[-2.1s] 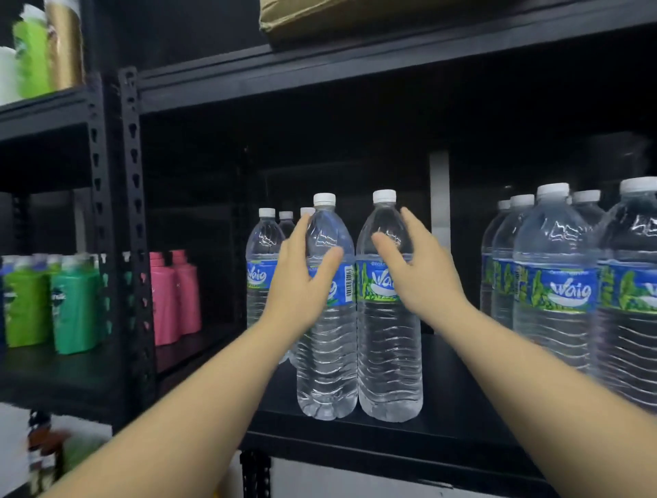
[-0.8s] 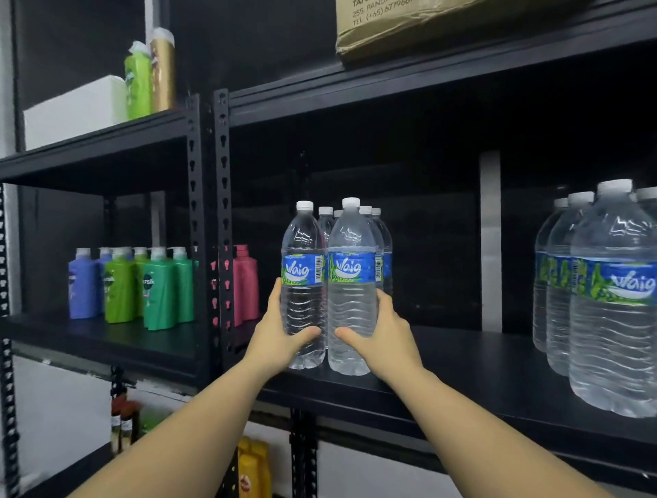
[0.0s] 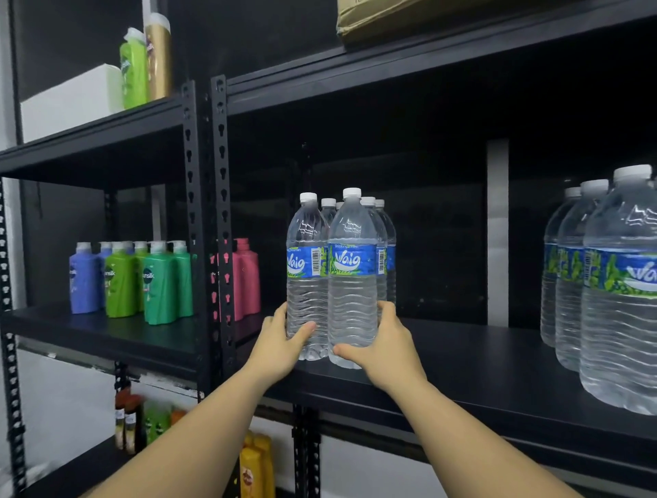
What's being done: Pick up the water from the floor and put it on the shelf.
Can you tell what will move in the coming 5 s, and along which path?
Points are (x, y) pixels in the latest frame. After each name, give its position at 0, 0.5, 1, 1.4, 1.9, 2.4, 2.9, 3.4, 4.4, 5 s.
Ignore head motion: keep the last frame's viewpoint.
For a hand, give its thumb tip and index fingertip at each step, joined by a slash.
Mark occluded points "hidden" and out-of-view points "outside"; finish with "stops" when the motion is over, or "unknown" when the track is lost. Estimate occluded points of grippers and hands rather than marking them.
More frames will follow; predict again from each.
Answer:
left hand: (316, 321)/(298, 301) (318, 327)/(295, 300) (315, 330)/(291, 301) (307, 390)/(284, 348) outside outside outside outside outside outside
right hand: (334, 350)/(368, 309) (337, 349)/(366, 302) (337, 349)/(367, 306) (342, 376)/(373, 327) outside outside outside outside outside outside

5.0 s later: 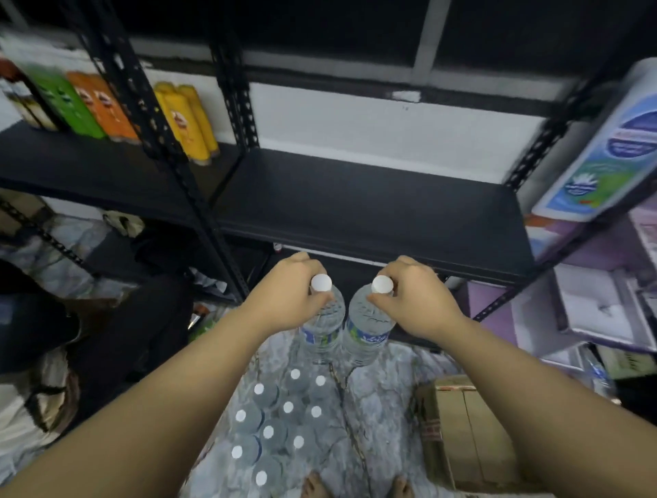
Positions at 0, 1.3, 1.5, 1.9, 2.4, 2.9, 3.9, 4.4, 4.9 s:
clear water bottle with blue label: (322, 321) (452, 182) (449, 181) (446, 184) (448, 186) (451, 186) (437, 195) (442, 166) (445, 147)
clear water bottle with blue label: (371, 321) (473, 206) (471, 206) (470, 210) (470, 212) (470, 215) (474, 212) (478, 179) (478, 157)
left hand: (332, 292)/(324, 286) (473, 147)/(464, 143) (470, 148)/(462, 143) (470, 158)/(457, 144) (474, 173)/(462, 146) (466, 186)/(460, 147) (439, 229)/(425, 190) (440, 203)/(432, 171) (444, 184)/(434, 154)
right hand: (375, 293)/(382, 292) (500, 151)/(505, 149) (496, 150)/(502, 146) (495, 163)/(504, 157) (488, 178)/(504, 159) (484, 195)/(510, 160) (458, 234)/(492, 205) (458, 211)/(492, 183) (462, 191)/(493, 164)

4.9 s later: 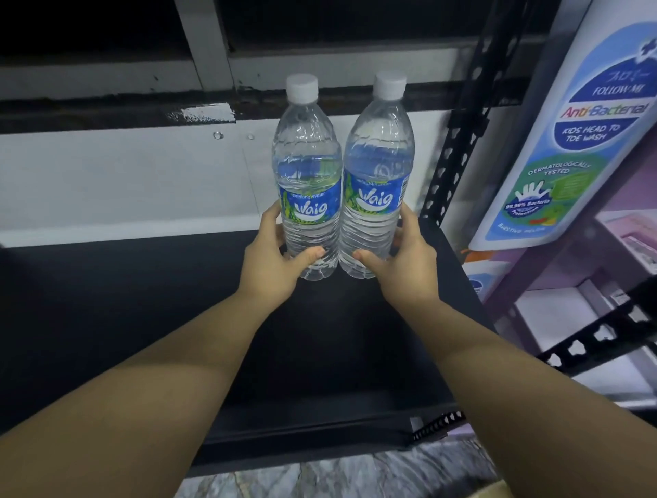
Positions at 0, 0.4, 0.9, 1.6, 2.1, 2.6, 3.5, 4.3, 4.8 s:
clear water bottle with blue label: hidden hidden hidden outside outside outside outside hidden (40, 451)
clear water bottle with blue label: hidden hidden hidden outside outside outside outside hidden (295, 381)
left hand: (321, 252)/(290, 202) (323, 241)/(289, 192) (292, 280)/(274, 248) outside outside outside outside unknown
right hand: (356, 257)/(391, 201) (357, 249)/(392, 192) (353, 275)/(379, 249) outside outside outside outside unknown

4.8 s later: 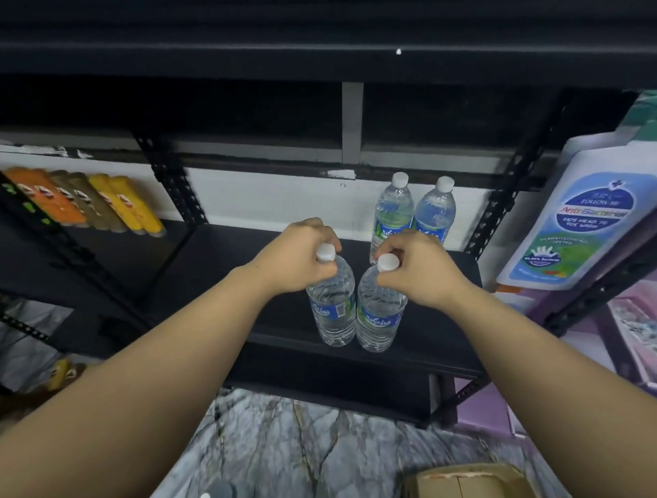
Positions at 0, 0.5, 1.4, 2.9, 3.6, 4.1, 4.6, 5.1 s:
clear water bottle with blue label: (332, 298) (346, 290) (344, 290) (390, 251) (388, 252) (392, 246) stops
clear water bottle with blue label: (381, 304) (390, 295) (391, 297) (430, 260) (430, 260) (435, 257) stops
left hand: (329, 266)/(337, 254) (349, 259)/(355, 244) (351, 301)/(346, 247) (401, 254)/(395, 208) (398, 255)/(393, 208) (363, 334)/(349, 300) (212, 490)/(206, 461) outside
right hand: (381, 278)/(379, 265) (397, 263)/(395, 253) (375, 299)/(410, 263) (429, 260)/(445, 216) (432, 264)/(452, 222) (400, 324)/(413, 301) (262, 468)/(275, 432) outside

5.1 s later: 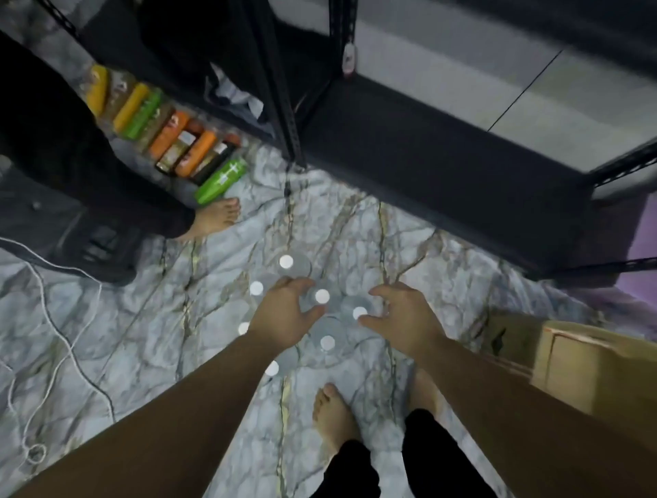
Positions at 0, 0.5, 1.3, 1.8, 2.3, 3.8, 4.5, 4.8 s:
clear water bottle with blue label: (325, 301) (329, 296) (470, 250) hidden hidden hidden hidden hidden
clear water bottle with blue label: (356, 313) (352, 311) (578, 282) hidden hidden hidden hidden hidden
left hand: (324, 309)/(313, 285) (330, 303)/(320, 300) (456, 227)/(446, 212) unknown
right hand: (363, 320)/(372, 305) (359, 318)/(360, 311) (629, 295)/(621, 282) unknown

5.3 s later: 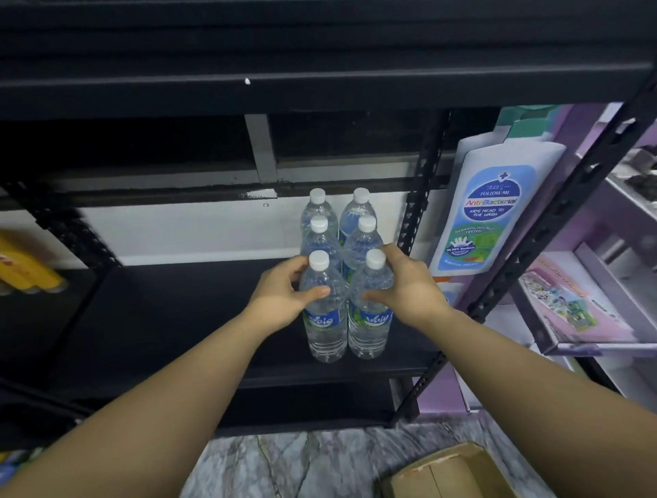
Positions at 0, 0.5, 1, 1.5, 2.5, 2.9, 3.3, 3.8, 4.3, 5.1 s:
clear water bottle with blue label: (324, 307) (324, 305) (323, 303) (320, 301) (347, 277) stops
left hand: (328, 291)/(322, 262) (332, 280)/(325, 261) (328, 272)/(322, 260) (322, 281)/(308, 250) outside outside outside outside outside outside
right hand: (366, 293)/(372, 254) (368, 290)/(371, 252) (363, 292)/(368, 251) (368, 281)/(380, 248) outside outside outside outside outside outside

